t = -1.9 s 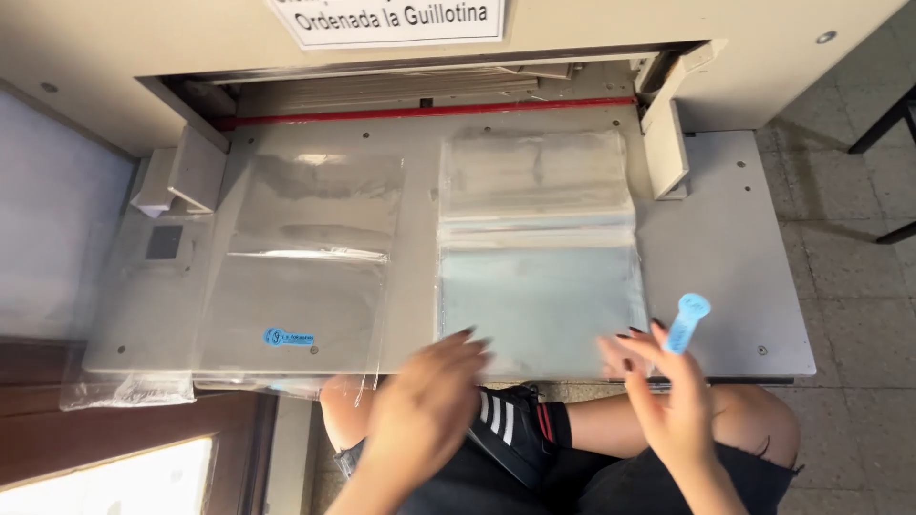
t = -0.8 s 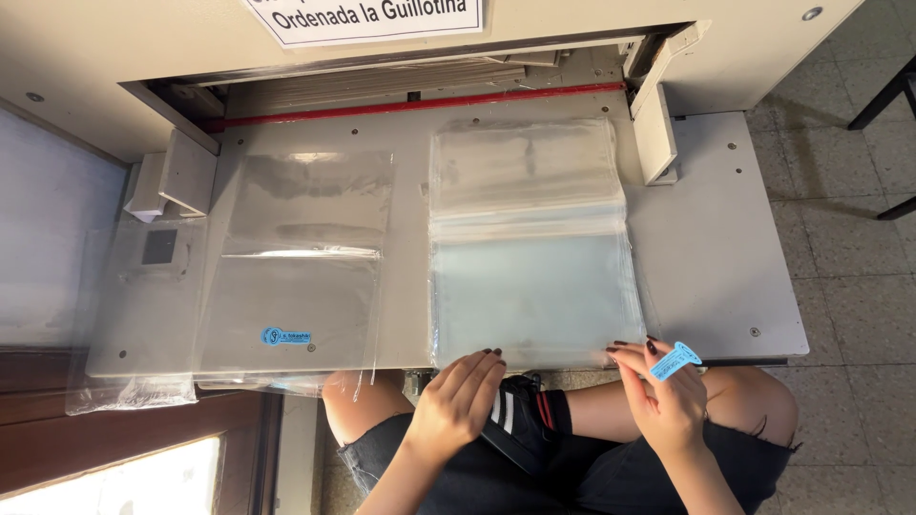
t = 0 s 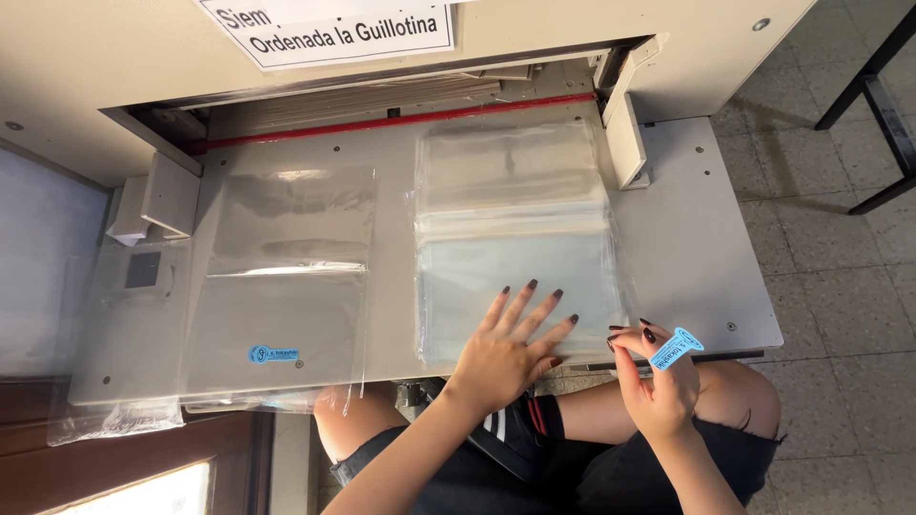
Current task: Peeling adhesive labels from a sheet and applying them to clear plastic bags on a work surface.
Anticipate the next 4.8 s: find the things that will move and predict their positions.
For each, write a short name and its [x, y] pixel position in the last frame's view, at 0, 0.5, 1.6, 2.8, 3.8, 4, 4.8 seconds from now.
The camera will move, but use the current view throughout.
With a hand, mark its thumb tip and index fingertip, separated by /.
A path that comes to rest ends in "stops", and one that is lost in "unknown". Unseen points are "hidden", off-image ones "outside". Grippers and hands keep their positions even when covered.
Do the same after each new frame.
blue adhesive label: [676, 349] [662, 336] [606, 376] [612, 352] [518, 330] stops
stack of clear plastic bags: [515, 240] [502, 200] stops
left hand: [562, 361]/[574, 320] [541, 289]/[557, 255] [500, 403]/[502, 366] [505, 403]/[506, 365] [496, 328]/[497, 348] [500, 328]/[497, 350] [506, 329]/[497, 353]
right hand: [623, 341]/[644, 334] [615, 329]/[613, 332] [594, 370]/[583, 358] [592, 385]/[592, 361] [545, 325]/[551, 351] [544, 325]/[550, 351] [536, 324]/[554, 353]

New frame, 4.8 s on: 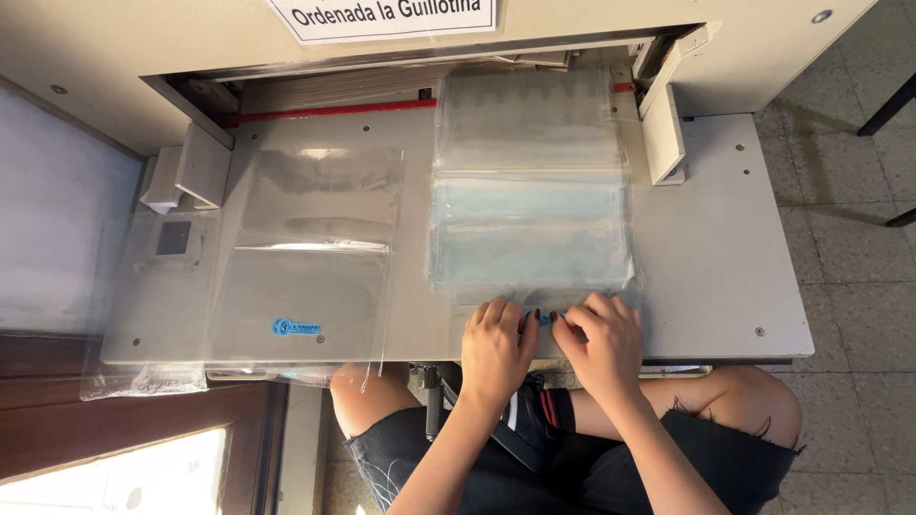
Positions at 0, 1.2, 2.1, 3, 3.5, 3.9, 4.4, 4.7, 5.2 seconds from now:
blue adhesive label: [545, 318] [545, 318] [545, 315] [380, 325] [293, 330] [295, 351] hidden hidden hidden
clear plastic bag: [542, 255] [542, 255] [541, 254] [234, 183] [260, 296] [189, 332] stops
left hand: [529, 315]/[518, 338] [529, 315]/[518, 338] [510, 311]/[502, 301] [119, 204]/[101, 182] [266, 344]/[277, 335] [251, 346]/[338, 323] outside outside outside
right hand: [560, 312]/[576, 342] [559, 314]/[574, 342] [597, 307]/[614, 337] [658, 314]/[647, 329] [625, 317]/[621, 336] outside outside outside outside

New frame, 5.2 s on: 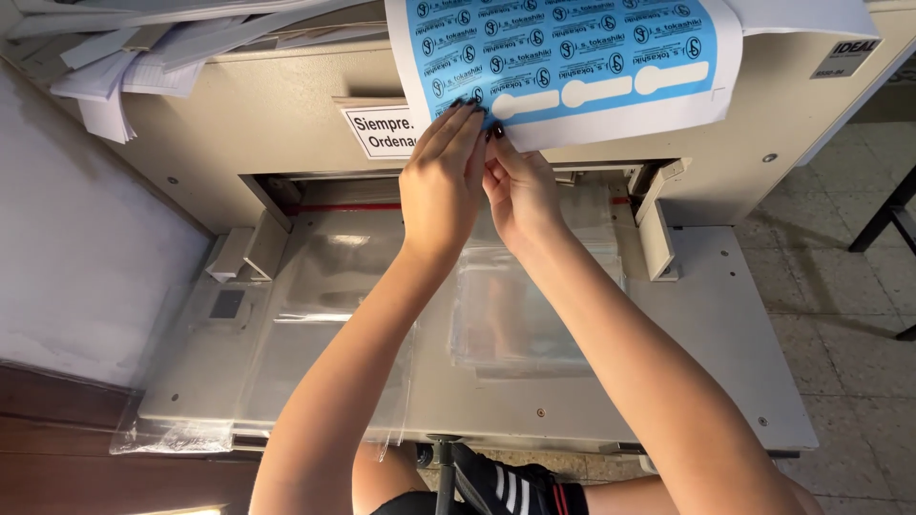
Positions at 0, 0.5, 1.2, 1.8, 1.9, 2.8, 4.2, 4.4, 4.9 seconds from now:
blue adhesive label: hidden hidden hidden hidden hidden hidden [612, 332] [635, 306] [624, 288]
sheet of blue labels: [561, 60] [566, 64] [567, 55] [565, 57] [562, 57] [561, 62] [545, 116] stops
stack of clear plastic bags: [527, 275] [527, 275] [527, 275] [527, 275] [527, 275] [527, 275] [560, 269] [562, 269] [554, 266]
left hand: [479, 132]/[482, 114] [479, 135]/[481, 122] [490, 126]/[493, 122] [486, 127]/[490, 119] [488, 126]/[489, 121] [487, 132]/[489, 120] [521, 357]/[525, 350] [522, 364]/[529, 357] [515, 339]/[515, 337]
right hand: [493, 124]/[494, 129] [499, 134]/[498, 132] [505, 127]/[501, 128] [504, 124]/[503, 119] [503, 126]/[503, 119] [500, 140]/[501, 131] [611, 366]/[627, 321] [622, 363]/[631, 327] [616, 342]/[625, 310]

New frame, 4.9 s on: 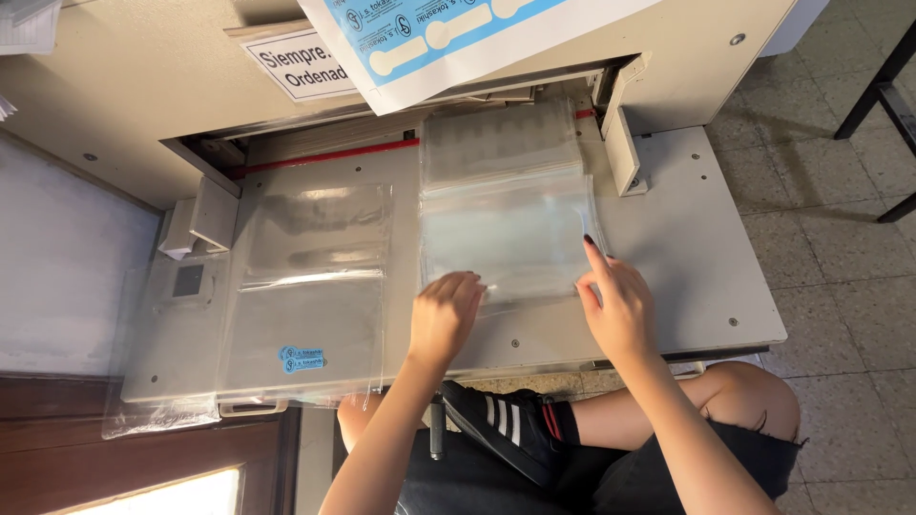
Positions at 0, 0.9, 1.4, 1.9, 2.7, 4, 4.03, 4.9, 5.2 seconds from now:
blue adhesive label: [584, 217] [594, 301] [595, 324] [626, 286] [622, 297] [666, 146] [672, 149] [674, 196] [684, 199]
clear plastic bag: hidden [518, 288] [519, 290] [517, 288] [523, 293] [510, 260] [510, 260] hidden hidden
left hand: [478, 287]/[478, 284] [490, 351]/[498, 347] [486, 368]/[490, 348] [491, 370]/[471, 338] [474, 364]/[467, 367] [517, 330]/[523, 325] [515, 322]/[520, 317] [527, 298]/[540, 269] [515, 267]/[521, 267]
right hand: [582, 275]/[586, 242] [598, 334]/[602, 326] [597, 367]/[596, 351] [598, 342]/[628, 314] [579, 366]/[625, 329] [606, 242]/[678, 174] [608, 242]/[679, 176] [622, 286]/[666, 223] [619, 281]/[676, 225]

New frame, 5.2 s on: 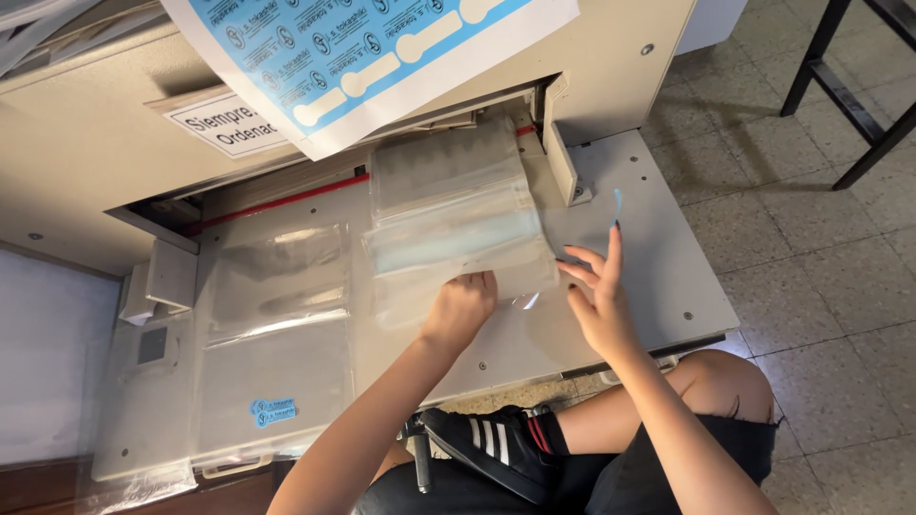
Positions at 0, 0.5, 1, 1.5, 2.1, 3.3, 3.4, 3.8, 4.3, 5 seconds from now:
blue adhesive label: [618, 203] [630, 230] [629, 220] [658, 229] [630, 207] [595, 143] [578, 126] [622, 102] [641, 141] [528, 183]
stack of clear plastic bags: [458, 229] [457, 224] [456, 209] [462, 208] [458, 211] [458, 223] [457, 222] [447, 192] [454, 183] [444, 179]
left hand: [474, 287]/[479, 286] [460, 271]/[468, 268] [449, 191]/[456, 181] [457, 246]/[451, 250] [459, 285]/[440, 237] [416, 297]/[384, 270] [412, 288]/[389, 265] [377, 190]/[368, 185] [446, 211]/[421, 183] [445, 212]/[453, 202]
right hand: [572, 290]/[615, 229] [577, 298]/[631, 249] [584, 296]/[627, 246] [593, 292]/[652, 250] [580, 283]/[633, 225] [548, 239]/[604, 166] [534, 224]/[590, 150] [559, 177]/[622, 130] [597, 207]/[640, 164] [545, 246]/[533, 201]

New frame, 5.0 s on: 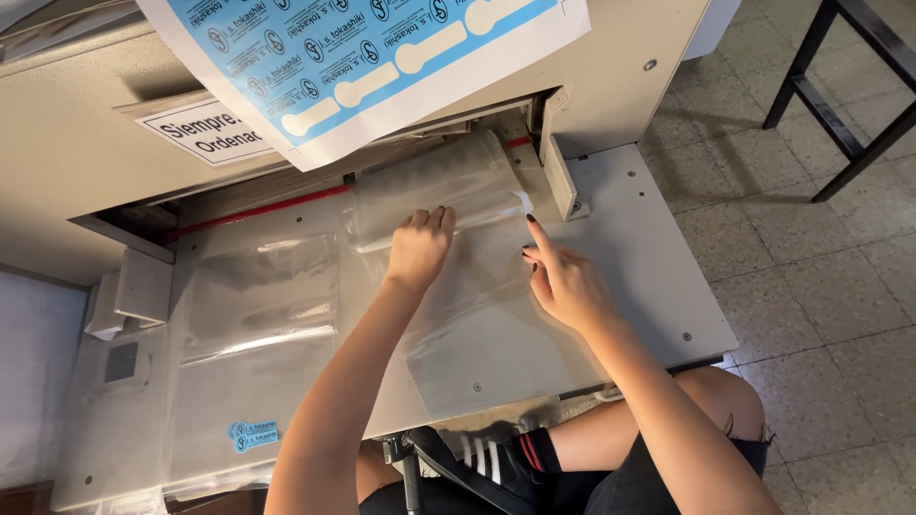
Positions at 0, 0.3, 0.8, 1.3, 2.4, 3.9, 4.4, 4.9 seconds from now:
blue adhesive label: [525, 202] [530, 203] [528, 233] [522, 237] [505, 174] [499, 226] stops
stack of clear plastic bags: [437, 193] [432, 204] stops
clear plastic bag: [484, 326] [484, 326] [480, 339] [477, 332] [474, 333] [476, 328] [474, 338] [472, 341]
left hand: [437, 227]/[445, 216] [426, 240]/[434, 228] [470, 331]/[431, 298] [461, 277]/[428, 250] [502, 350]/[483, 303] [480, 342]/[470, 299] [500, 417]/[486, 360] [459, 421]/[469, 417]
right hand: [541, 267]/[530, 220] [544, 272]/[532, 226] [530, 307]/[533, 255] [513, 312]/[522, 260] [503, 253]/[513, 200] [509, 296]/[507, 253] [507, 306]/[508, 259] [510, 307]/[512, 258]

